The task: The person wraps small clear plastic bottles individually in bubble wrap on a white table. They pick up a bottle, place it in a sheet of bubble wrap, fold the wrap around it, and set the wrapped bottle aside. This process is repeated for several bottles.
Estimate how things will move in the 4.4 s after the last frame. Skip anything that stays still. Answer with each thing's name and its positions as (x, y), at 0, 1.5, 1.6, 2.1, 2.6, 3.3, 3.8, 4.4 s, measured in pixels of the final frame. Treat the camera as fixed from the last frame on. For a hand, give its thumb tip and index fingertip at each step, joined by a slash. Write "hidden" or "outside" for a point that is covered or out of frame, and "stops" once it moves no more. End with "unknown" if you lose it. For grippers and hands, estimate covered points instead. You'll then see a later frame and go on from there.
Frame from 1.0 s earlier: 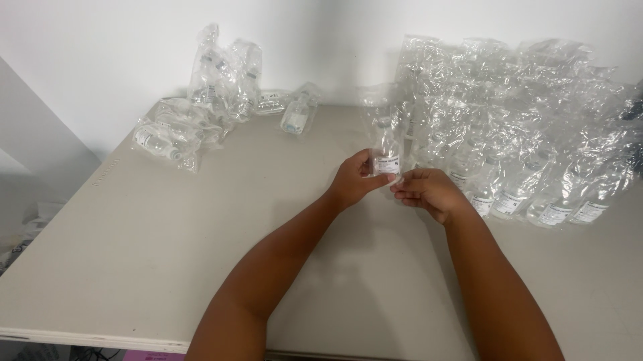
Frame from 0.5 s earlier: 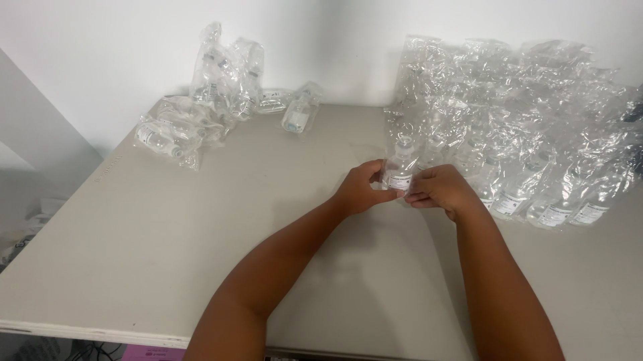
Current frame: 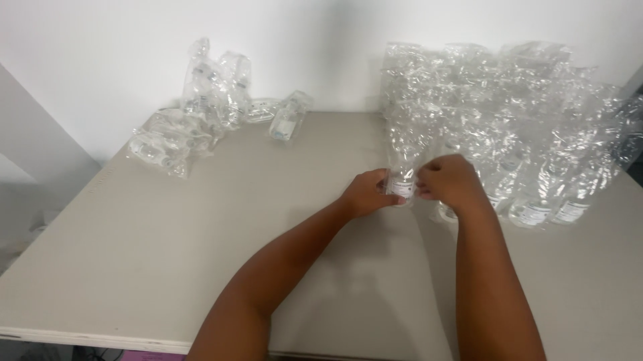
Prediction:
left hand: (402, 202)/(395, 176) (407, 205)/(394, 177) (409, 205)/(397, 177) (410, 194)/(398, 178) (410, 204)/(397, 178) (407, 193)/(383, 156) (409, 194)/(384, 151) (413, 199)/(383, 150)
right hand: (420, 171)/(419, 177) (420, 187)/(425, 196) (421, 186)/(426, 196) (417, 177)/(419, 193) (418, 186)/(422, 197) (437, 185)/(442, 193) (447, 188)/(452, 198) (443, 190)/(455, 200)

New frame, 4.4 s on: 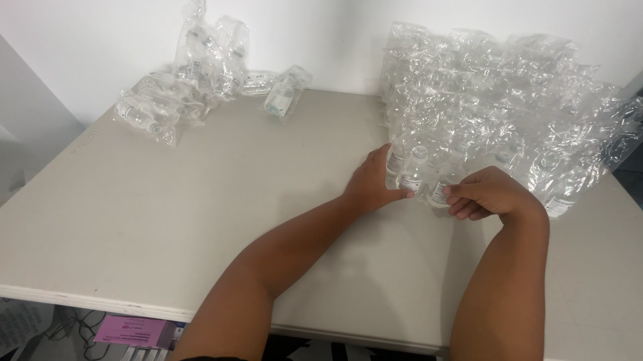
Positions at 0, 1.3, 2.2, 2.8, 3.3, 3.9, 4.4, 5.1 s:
wrapped clear bottle with white label: (413, 171) (388, 160) stops
bunch of plastic-wrapped clear bottles: (159, 106) (159, 106) (161, 109) (177, 108) (232, 156) (262, 173) stops
clear bottle in tall plastic wrap: (194, 52) (194, 52) (194, 52) (194, 52) (249, 101) (258, 98) stops
plastic-wrapped clear bottle: (230, 59) (230, 59) (230, 59) (230, 59) (278, 93) (291, 100) (298, 97) (297, 99)
wrapped clear bottle with teal label: (284, 93) (284, 93) (284, 93) (284, 93) (284, 93) (284, 93) (284, 93) (331, 103)
left hand: (411, 197)/(385, 144) (281, 128)/(257, 94) (164, 109)/(148, 104) (149, 100)/(140, 103) (212, 93)/(194, 86) (275, 125)/(244, 84) (294, 140)/(286, 111) (298, 142)/(282, 110)
right hand: (443, 190)/(454, 201) (304, 220)/(305, 204) (171, 145)/(206, 102) (214, 122)/(217, 111) (267, 166)/(269, 154) (295, 175)/(294, 140) (311, 111)/(325, 92) (335, 114)/(347, 113)

